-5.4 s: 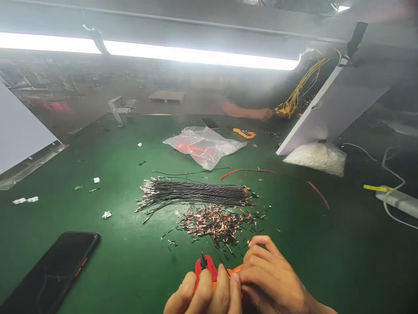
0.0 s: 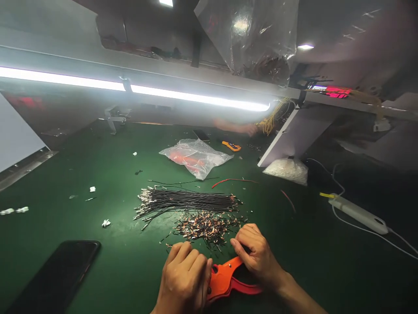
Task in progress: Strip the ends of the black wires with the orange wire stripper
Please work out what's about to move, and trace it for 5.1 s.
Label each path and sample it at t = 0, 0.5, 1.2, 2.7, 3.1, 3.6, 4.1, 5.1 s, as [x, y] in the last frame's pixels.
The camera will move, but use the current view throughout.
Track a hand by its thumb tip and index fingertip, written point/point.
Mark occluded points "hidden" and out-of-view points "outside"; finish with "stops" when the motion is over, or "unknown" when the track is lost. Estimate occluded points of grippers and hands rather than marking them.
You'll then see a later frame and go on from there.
orange and red wire stripper: [225, 278] [225, 278] [225, 278] [225, 278] [225, 278] [225, 278] [222, 282] [227, 236]
black wire with metal terminal: hidden [201, 296] [189, 279] [177, 272] [177, 272] [162, 249] [165, 225] [124, 286]
left hand: [205, 257]/[205, 275] [205, 257]/[206, 275] [202, 254]/[205, 270] [201, 251]/[205, 263] [199, 251]/[202, 262] [192, 240]/[195, 249] [188, 229]/[185, 249] [163, 253]/[166, 263]
right hand: [235, 239]/[243, 255] [235, 239]/[244, 257] [235, 239]/[244, 255] [235, 239]/[244, 255] [234, 240]/[243, 256] [233, 245]/[241, 256] [233, 301]/[230, 273] [239, 290]/[216, 255]

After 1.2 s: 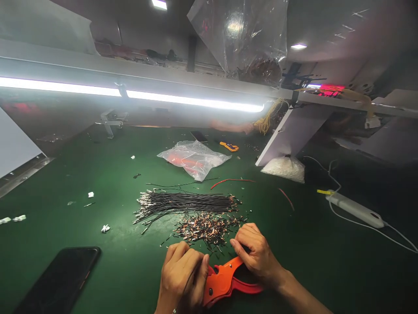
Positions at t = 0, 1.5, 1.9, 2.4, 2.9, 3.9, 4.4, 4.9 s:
orange and red wire stripper: [225, 279] [225, 279] [225, 279] [225, 279] [221, 283] [224, 236] [232, 236] [241, 232]
black wire with metal terminal: [189, 281] [177, 275] [177, 275] [161, 253] [164, 229] [123, 292] [155, 289] [205, 280]
left hand: [202, 256]/[205, 271] [200, 253]/[204, 264] [199, 253]/[202, 264] [191, 242]/[194, 251] [187, 232]/[184, 252] [161, 257]/[165, 267] [183, 261]/[186, 276] [234, 291]/[237, 299]
right hand: [234, 238]/[243, 254] [233, 239]/[243, 254] [233, 240]/[242, 255] [232, 245]/[240, 256] [234, 300]/[230, 272] [238, 289]/[215, 256] [247, 296]/[219, 259] [245, 289]/[221, 243]

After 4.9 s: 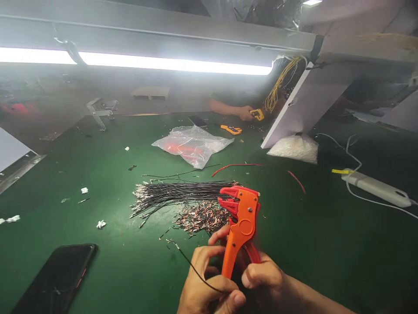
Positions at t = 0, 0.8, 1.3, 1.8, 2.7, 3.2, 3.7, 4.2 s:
orange and red wire stripper: [244, 229] [238, 230] [235, 229] [246, 218] [228, 262] [222, 256] [219, 260] [218, 262]
black wire with metal terminal: [204, 281] hidden hidden [191, 265] [183, 296] [194, 310] [205, 313] [207, 313]
right hand: [251, 290]/[222, 239] [251, 303]/[212, 249] [245, 307]/[212, 257] [255, 286]/[220, 244] outside/[208, 306] [225, 309]/[215, 298] [222, 313]/[218, 307] [222, 309]/[219, 312]

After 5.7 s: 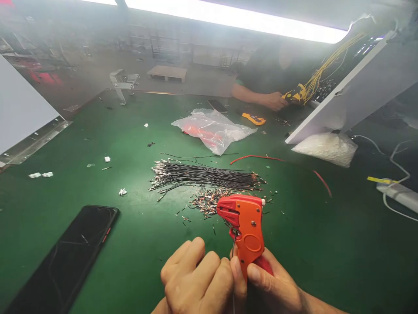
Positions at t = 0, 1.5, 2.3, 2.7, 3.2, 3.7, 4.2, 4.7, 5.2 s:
orange and red wire stripper: [250, 241] [252, 242] [275, 226] [266, 224] [254, 228] [255, 254] [254, 254] [252, 254] [254, 258]
black wire with metal terminal: [233, 292] [202, 279] [188, 258] [196, 249] [179, 212] [179, 202] stops
left hand: [223, 254]/[225, 290] [218, 249]/[226, 271] [222, 239]/[227, 265] [232, 242]/[238, 261] [210, 214]/[210, 234] [194, 201]/[200, 214] [198, 204]/[205, 219] [204, 204]/[204, 224] [204, 204]/[199, 228]
right hand: [250, 269]/[243, 286] [255, 270]/[249, 287] [268, 252]/[241, 230] [260, 250]/[243, 243] [256, 265]/[231, 252] [253, 305]/[229, 282] [249, 309]/[231, 285] [246, 304]/[233, 289] [252, 306]/[241, 292]

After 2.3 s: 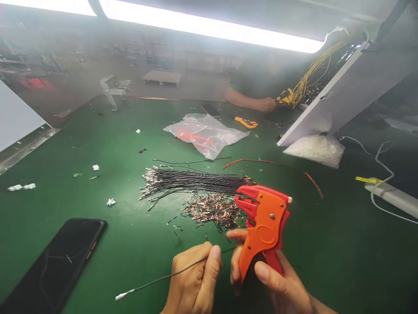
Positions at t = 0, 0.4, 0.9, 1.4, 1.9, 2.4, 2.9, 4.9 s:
orange and red wire stripper: [265, 234] [256, 232] [245, 237] [246, 265] [245, 264] [243, 265] [245, 269] hidden
black wire with metal terminal: [176, 273] [185, 262] [167, 224] [166, 214] [168, 216] [168, 215] [167, 215] [173, 220]
left hand: [212, 250]/[217, 278] [222, 253]/[229, 273] [199, 224]/[200, 245] [180, 213]/[188, 225] [184, 216]/[193, 230] [191, 215]/[193, 235] [191, 215]/[188, 240] [199, 219]/[194, 243]
right hand: [257, 263]/[232, 239] [250, 260]/[234, 253] [245, 278]/[222, 264] outside/[219, 297] outside/[222, 300] outside/[224, 304] outside/[232, 307] unknown

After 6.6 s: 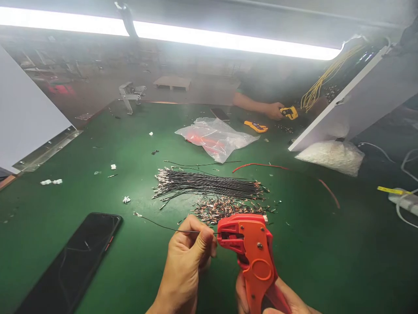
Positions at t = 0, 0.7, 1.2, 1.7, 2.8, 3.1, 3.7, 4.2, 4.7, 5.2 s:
orange and red wire stripper: [258, 265] [259, 263] [260, 261] [277, 239] [251, 273] stops
black wire with metal terminal: [175, 230] [174, 233] [174, 231] [162, 227] [187, 235] [194, 245] [195, 270] [198, 271] [198, 278] [198, 287]
left hand: [214, 225]/[204, 247] [217, 227]/[208, 246] [214, 225]/[208, 248] [201, 214]/[194, 239] [228, 231]/[218, 255] [237, 248]/[228, 271] [241, 265]/[242, 274] [242, 266]/[242, 282] [246, 268]/[243, 281] [239, 263]/[237, 281]

